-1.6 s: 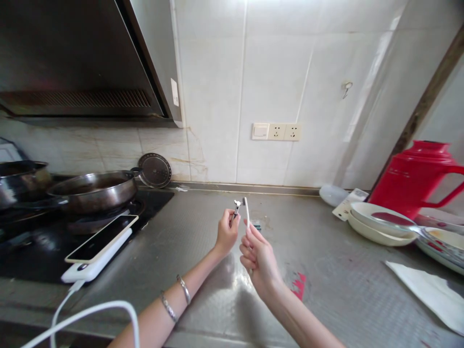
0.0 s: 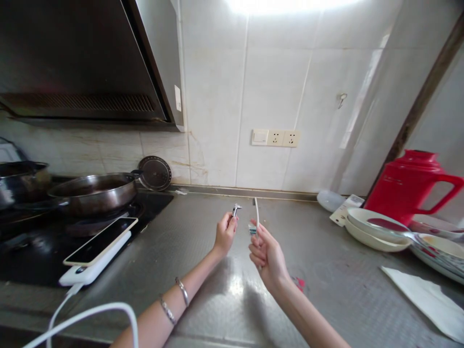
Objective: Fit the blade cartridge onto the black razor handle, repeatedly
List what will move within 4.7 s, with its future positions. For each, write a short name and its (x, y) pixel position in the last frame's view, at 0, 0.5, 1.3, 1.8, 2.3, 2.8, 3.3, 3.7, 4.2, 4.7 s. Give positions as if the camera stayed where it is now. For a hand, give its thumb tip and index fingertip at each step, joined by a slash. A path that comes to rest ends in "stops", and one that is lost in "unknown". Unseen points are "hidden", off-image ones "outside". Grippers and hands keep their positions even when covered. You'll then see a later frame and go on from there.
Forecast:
black razor handle: (232, 217) (232, 218) (236, 225) (245, 231) (243, 229) (239, 225) stops
white toothbrush: (258, 225) (255, 235) (260, 223) (262, 224) (262, 223) (266, 217) (251, 228) (253, 235) (252, 236) (248, 242)
left hand: (236, 217)/(238, 222) (236, 216)/(238, 223) (238, 216)/(241, 225) (247, 226)/(245, 237) (246, 223)/(243, 234) (241, 218)/(242, 229) (237, 216)/(239, 233) stops
right hand: (257, 227)/(252, 221) (258, 234)/(249, 240) (263, 215)/(268, 233) (264, 216)/(265, 233) (263, 217)/(264, 233) (267, 212)/(267, 230) (253, 235)/(248, 246) (255, 245)/(248, 253) (254, 245)/(247, 253) (253, 248)/(246, 257)

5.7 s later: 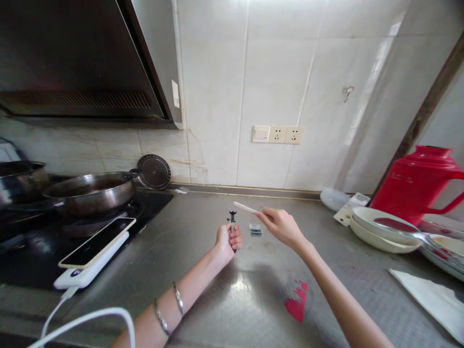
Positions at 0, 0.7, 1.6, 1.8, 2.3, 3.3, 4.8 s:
white toothbrush: (257, 214) (256, 225) (259, 227) (259, 228) (268, 210) (260, 221) (268, 216)
right hand: (258, 215)/(269, 226) (257, 226)/(269, 237) (259, 226)/(270, 239) (260, 227)/(269, 240) (270, 214)/(262, 207) (261, 221)/(256, 219) (269, 218)/(264, 222)

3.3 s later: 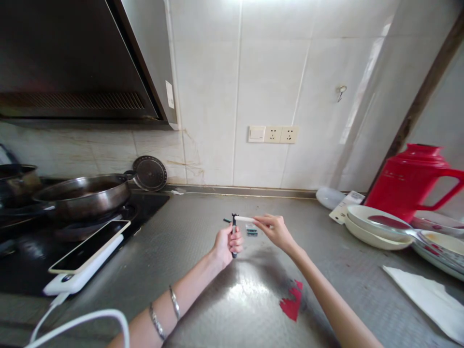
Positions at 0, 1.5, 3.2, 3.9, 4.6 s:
white toothbrush: (255, 221) (263, 216) (251, 243) (251, 239) (253, 237)
left hand: (235, 223)/(236, 229) (235, 221)/(237, 232) (234, 231)/(230, 244) stops
right hand: (255, 221)/(251, 219) (263, 217)/(259, 222) (251, 240)/(251, 242) stops

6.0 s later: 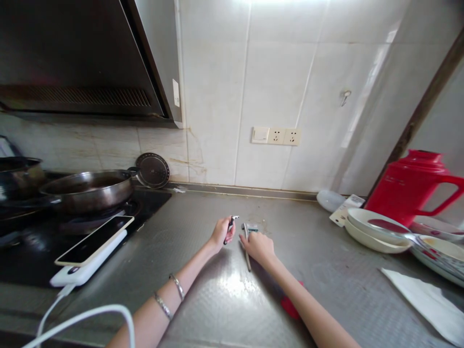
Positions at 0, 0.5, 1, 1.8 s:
left hand: (233, 217)/(232, 233) (235, 218)/(235, 223) (239, 222)/(239, 220) (238, 221)/(238, 219)
right hand: (243, 234)/(249, 243) (256, 226)/(254, 227) (255, 229)/(253, 231) (256, 228)/(254, 232)

